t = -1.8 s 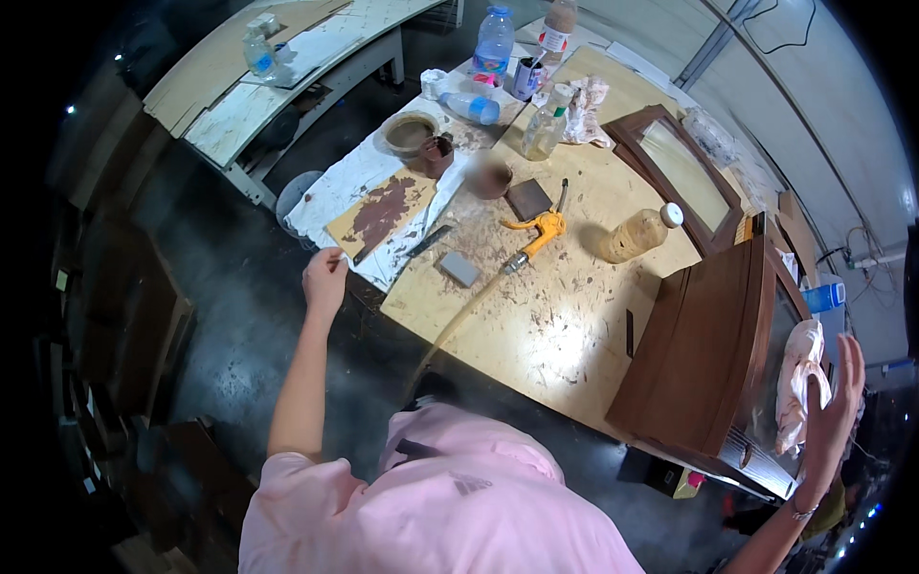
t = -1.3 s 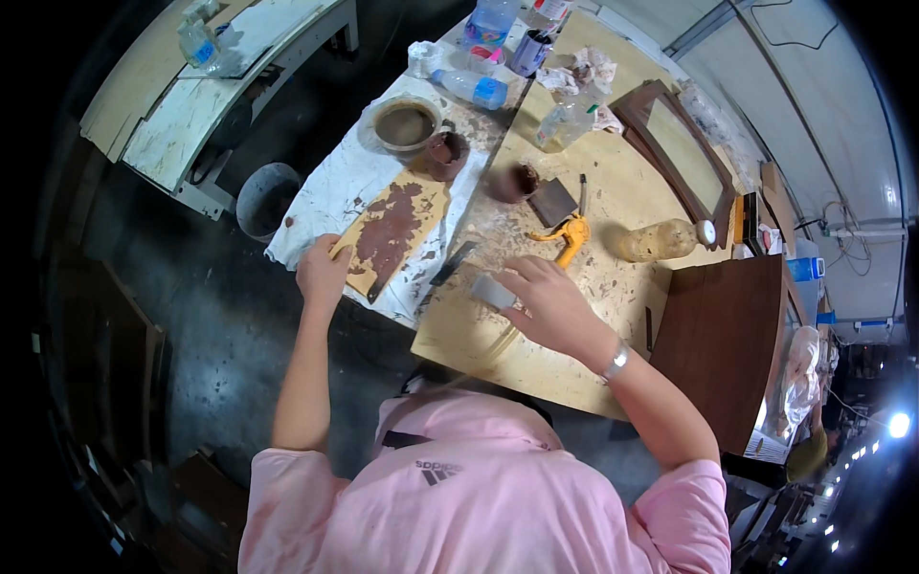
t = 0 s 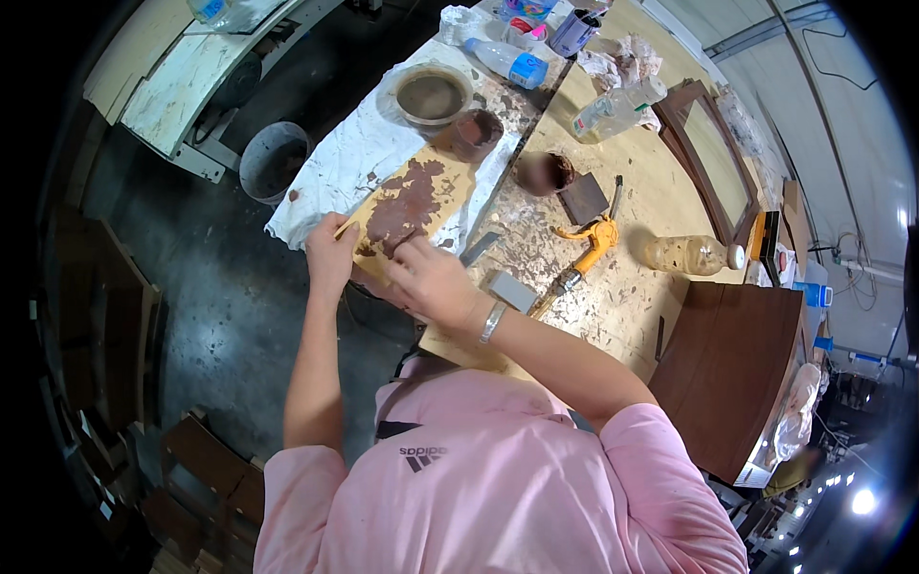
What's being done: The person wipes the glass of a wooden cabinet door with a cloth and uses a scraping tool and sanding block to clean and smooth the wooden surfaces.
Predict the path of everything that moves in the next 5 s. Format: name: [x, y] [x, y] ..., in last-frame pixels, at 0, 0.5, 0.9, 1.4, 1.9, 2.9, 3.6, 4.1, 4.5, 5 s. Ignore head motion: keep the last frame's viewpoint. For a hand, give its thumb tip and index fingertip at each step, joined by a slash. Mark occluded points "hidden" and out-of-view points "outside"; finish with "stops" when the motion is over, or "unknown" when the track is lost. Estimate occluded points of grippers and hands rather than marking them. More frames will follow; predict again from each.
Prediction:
yellow paper smeared with brown filler: [408, 208] [405, 216] [406, 214] [409, 212] [409, 212] [239, 204] [256, 169] hidden hidden hidden
narrow metal putty blade with brown tip: [404, 238] [466, 210] [519, 194] [561, 177] [563, 173] [563, 173] [563, 173] [563, 173] hidden hidden
left hand: [356, 227]/[351, 227] [356, 226]/[350, 227] [354, 227]/[347, 229] [356, 227]/[350, 231] [358, 230]/[353, 233] [204, 254]/[209, 255] [238, 197]/[234, 199] [232, 155]/[231, 148] [589, 198]/[595, 177] [742, 461]/[753, 449]
right hand: [403, 281]/[399, 273] [504, 210]/[507, 208] [549, 214]/[549, 211] [582, 202]/[588, 203] [467, 161]/[502, 102] [473, 169]/[487, 119] [576, 362]/[578, 345] [549, 399]/[548, 393] [573, 456]/[570, 449] [612, 479]/[609, 476]

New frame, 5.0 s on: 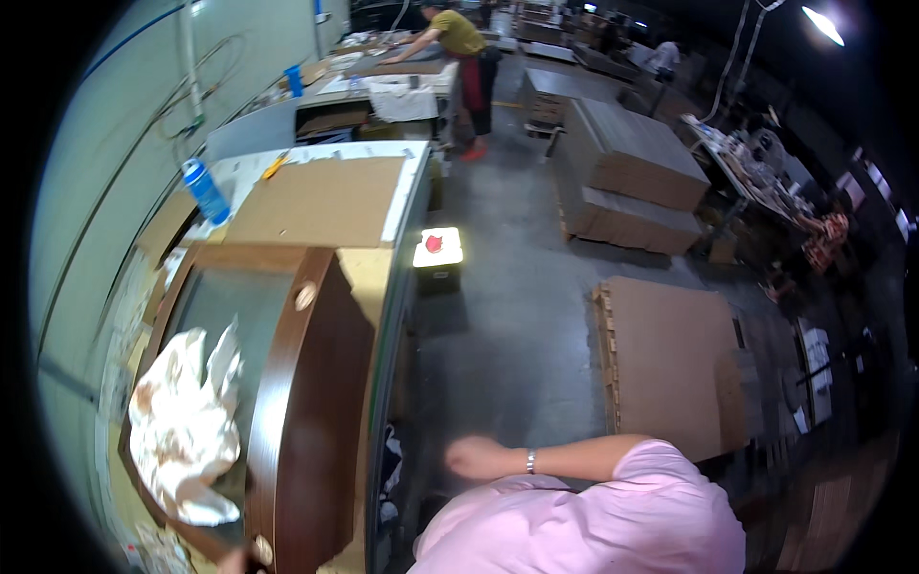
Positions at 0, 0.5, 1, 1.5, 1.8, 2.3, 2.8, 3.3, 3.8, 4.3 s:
clean yellow paper sheet: hidden hidden [218, 240] [218, 240] [218, 240] [210, 241] [217, 235] [193, 205] [182, 142] [443, 564]
left hand: [260, 569]/[241, 553] [224, 508]/[206, 442] [267, 374]/[234, 361] [265, 403]/[242, 415] [267, 403]/[242, 396] [275, 412]/[255, 434] [274, 415]/[254, 433] [268, 394]/[248, 411] [249, 364]/[220, 345] outside/[354, 548]
right hand: [457, 466]/[457, 465] [403, 312]/[400, 312] [294, 255]/[295, 257] [228, 244]/[231, 254] [218, 250]/[226, 258] [213, 251]/[218, 258] [211, 249]/[215, 256] [202, 209]/[198, 206] [210, 119]/[199, 103] [368, 493]/[358, 511]

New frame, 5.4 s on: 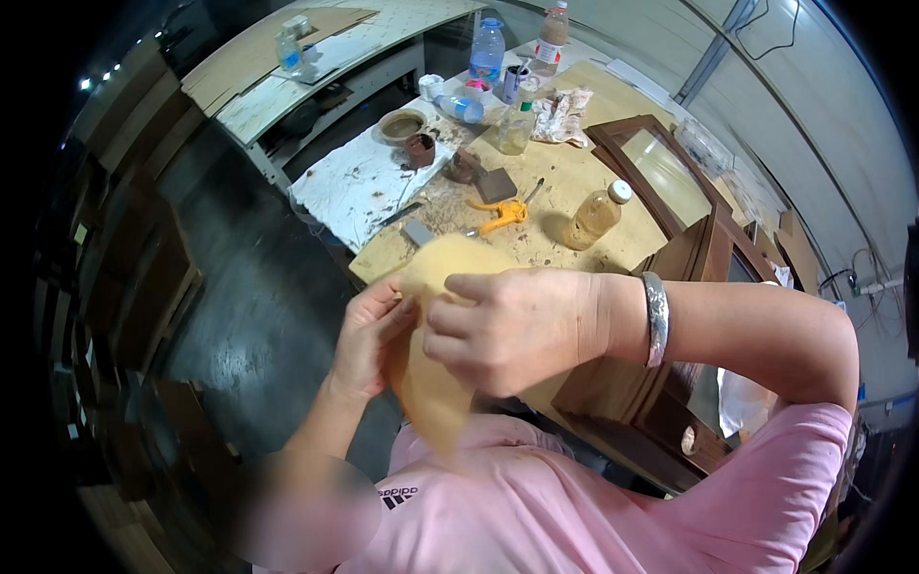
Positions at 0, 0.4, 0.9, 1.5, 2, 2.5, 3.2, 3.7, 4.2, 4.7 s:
plastic cup of brown filler: [419, 149] [419, 149] [424, 155] [433, 136] [438, 129] [424, 150] [421, 144] stops
clean yellow paper sheet: [435, 337] [355, 197] [356, 196] [367, 188] [393, 194] [381, 191] stops
left hand: [410, 300]/[424, 285] [340, 195]/[345, 194] [345, 191]/[343, 192] [363, 180]/[362, 181] [395, 178]/[392, 180] [378, 187]/[379, 169] [353, 214]/[353, 197] [351, 212]/[354, 196] [391, 234]/[394, 222] [375, 228]/[375, 229]
right hand: [492, 359]/[485, 347] [436, 190]/[419, 171] [422, 175]/[435, 136] [430, 149]/[444, 128] [432, 140]/[446, 118] [423, 163]/[434, 141] [414, 183]/[413, 167] [418, 215]/[412, 212] [442, 227]/[439, 218] [471, 312]/[470, 301]

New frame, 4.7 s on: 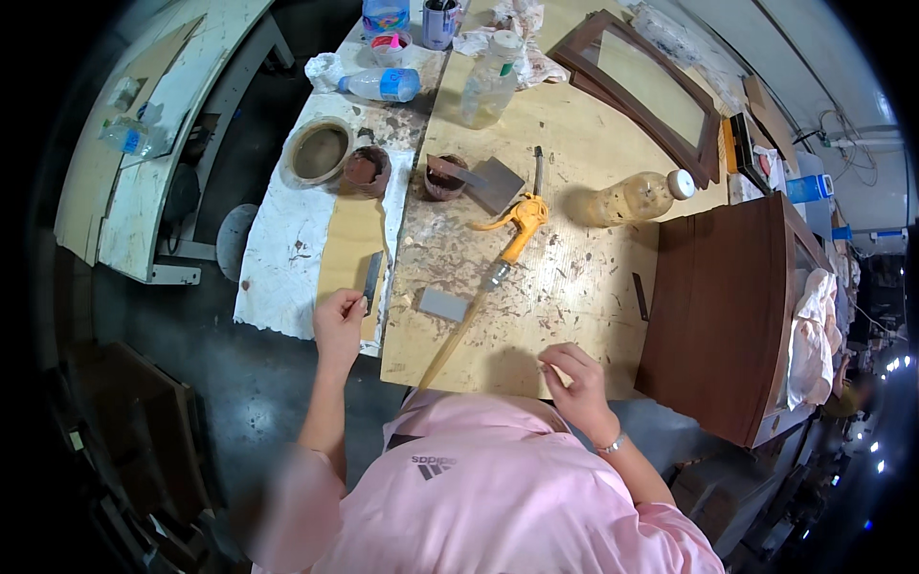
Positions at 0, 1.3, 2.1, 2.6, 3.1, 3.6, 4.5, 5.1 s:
dark flat metal blade: [372, 280] [448, 272] [525, 214] [520, 134] stops
grey rectangular scraper: [442, 304] [442, 304] [442, 304] [442, 304] [442, 304] [429, 305] [377, 232] [357, 156]
stained white cloth: [813, 337] [813, 337] [813, 337] [813, 337] [813, 337] [813, 337] [791, 311] [791, 298]
left hand: [364, 299]/[364, 299] [425, 295]/[426, 285] [512, 222]/[510, 224] [468, 167]/[470, 160] [454, 188]/[456, 177] [412, 315]/[417, 285] [374, 243]/[351, 208] [350, 164]/[342, 133]
right hand: [547, 365]/[543, 358] [762, 409]/[772, 398] [759, 399]/[773, 389] [757, 402]/[771, 391] [759, 399]/[771, 386] [756, 404]/[771, 390] [790, 302]/[809, 279] [793, 297]/[809, 278]

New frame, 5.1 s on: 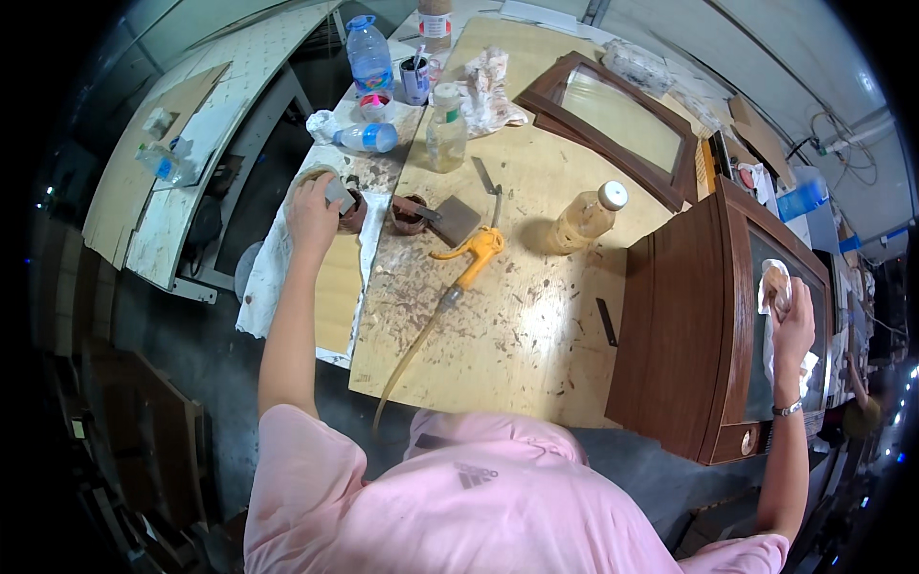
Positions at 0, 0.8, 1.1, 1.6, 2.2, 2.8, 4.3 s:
grey rectangular scraper: [337, 197] [319, 199] [313, 210] [341, 198] [343, 195] [341, 197] [323, 275]
left hand: [336, 204]/[330, 178] [318, 200]/[312, 200] [306, 213]/[306, 214] [338, 206]/[333, 183] [339, 206]/[335, 183] [338, 208]/[332, 184] [323, 285]/[313, 269]

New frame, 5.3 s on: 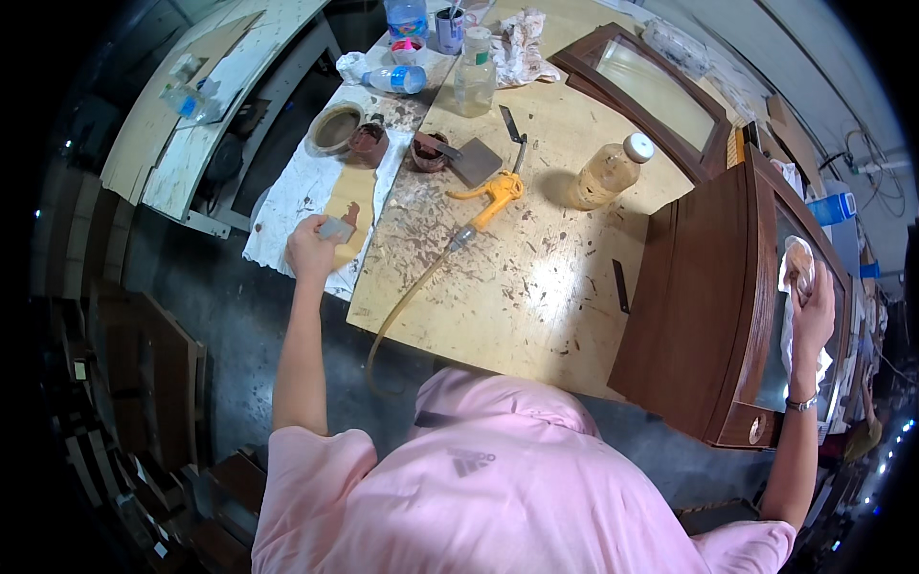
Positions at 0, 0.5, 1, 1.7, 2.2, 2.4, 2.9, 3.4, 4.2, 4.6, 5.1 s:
grey rectangular scraper: [336, 230] [317, 231] [335, 174] [341, 192] [330, 193] [325, 187] [326, 223] [318, 238] [316, 237] [320, 235] [425, 185]
left hand: [338, 236]/[326, 222] [319, 237]/[300, 227] [336, 186]/[324, 169] [336, 192]/[325, 176] [332, 196]/[321, 181] [324, 192]/[318, 186] [322, 233]/[320, 218] [320, 246]/[310, 233] [317, 245]/[305, 231] [302, 230]/[315, 230] [407, 169]/[422, 166]
right hand: [800, 283]/[816, 260] [795, 279]/[810, 256] [799, 287]/[818, 266] [806, 292]/[826, 273] [806, 292]/[825, 272] [805, 290]/[823, 270] [807, 291]/[825, 272] [807, 291]/[825, 271] [811, 294]/[830, 273] [808, 294]/[828, 272] [786, 291]/[808, 267]

